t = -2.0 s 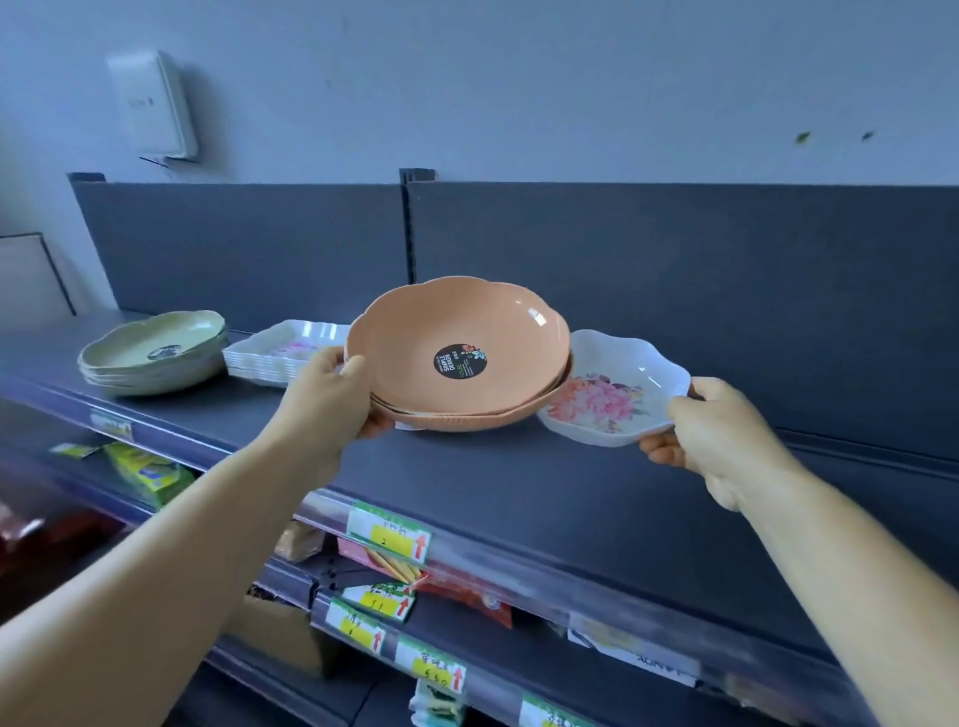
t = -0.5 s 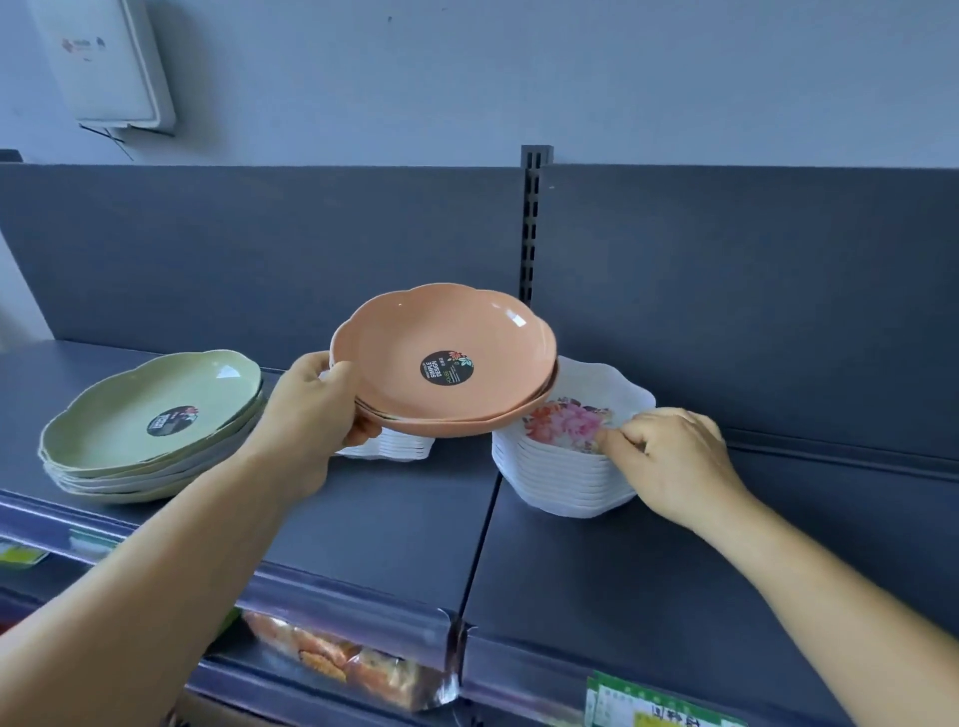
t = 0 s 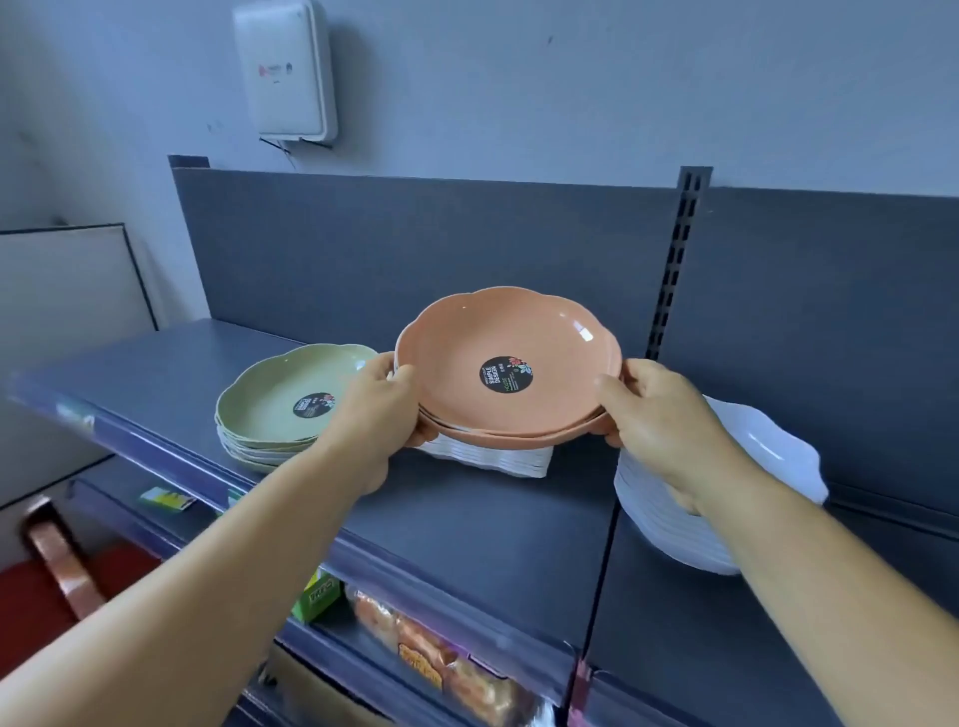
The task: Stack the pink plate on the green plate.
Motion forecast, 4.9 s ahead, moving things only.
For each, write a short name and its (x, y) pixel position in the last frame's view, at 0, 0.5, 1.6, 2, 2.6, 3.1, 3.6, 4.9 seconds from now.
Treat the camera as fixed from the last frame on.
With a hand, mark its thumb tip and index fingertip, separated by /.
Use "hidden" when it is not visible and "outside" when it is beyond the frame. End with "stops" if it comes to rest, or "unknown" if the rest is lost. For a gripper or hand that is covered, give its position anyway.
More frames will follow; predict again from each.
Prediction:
pink scalloped plates: (508, 366) (327, 352) (298, 384) (268, 374) (173, 346) (151, 315) (163, 311) (159, 301)
stack of green plates: (292, 408) (292, 408) (292, 408) (253, 442) (170, 406) (141, 367) (155, 361) (163, 350)
left hand: (410, 380)/(436, 377) (218, 360)/(246, 383) (225, 373)/(233, 374) (192, 362)/(202, 349) (97, 363)/(111, 341) (89, 334)/(120, 319) (110, 311)/(136, 307) (125, 340)/(140, 295)
right hand: (596, 373)/(587, 387) (400, 364)/(402, 367) (349, 368)/(384, 368) (318, 384)/(339, 370) (215, 365)/(226, 338) (146, 353)/(201, 315) (195, 299)/(223, 283) (162, 341)/(215, 301)

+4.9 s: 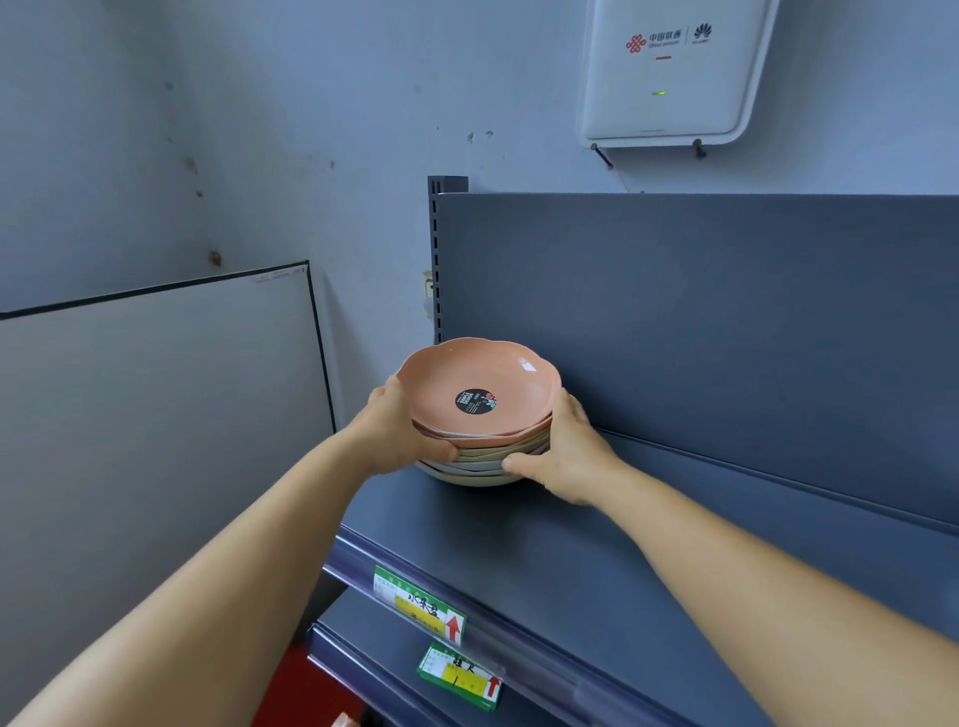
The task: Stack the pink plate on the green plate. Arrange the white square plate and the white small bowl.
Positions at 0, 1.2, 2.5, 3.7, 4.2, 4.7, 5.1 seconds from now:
stack of white square floral plates: outside outside (821, 551) (636, 474) stops
left hand: (458, 461)/(430, 376) outside (702, 542)/(723, 543) (683, 490)/(667, 485) outside outside outside
right hand: (502, 459)/(544, 386) outside outside (845, 589)/(839, 565) outside unknown

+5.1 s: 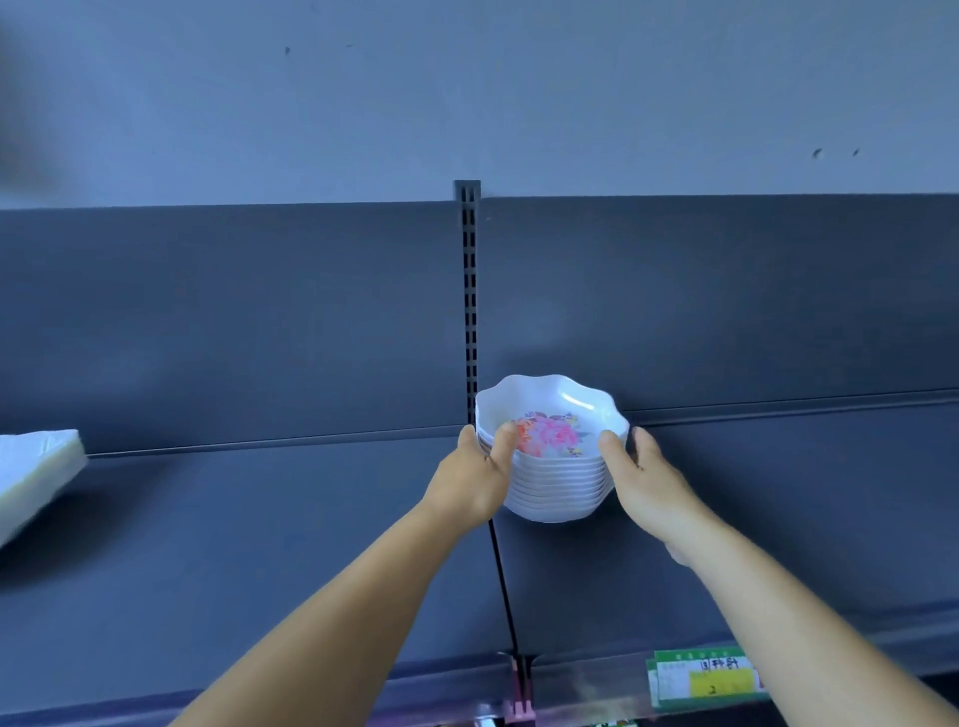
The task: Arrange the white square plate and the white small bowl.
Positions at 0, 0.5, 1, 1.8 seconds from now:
small white floral bowl: (550, 420) (524, 408) (314, 444) (119, 459)
stack of small white bowls: (553, 469) (530, 463) (345, 494) (209, 506)
left hand: (512, 422)/(488, 437) (474, 417)/(482, 421) (236, 465)/(262, 472) (14, 469)/outside
right hand: (601, 431)/(617, 426) (564, 418)/(556, 421) (347, 448)/(351, 460) (113, 477)/(206, 455)

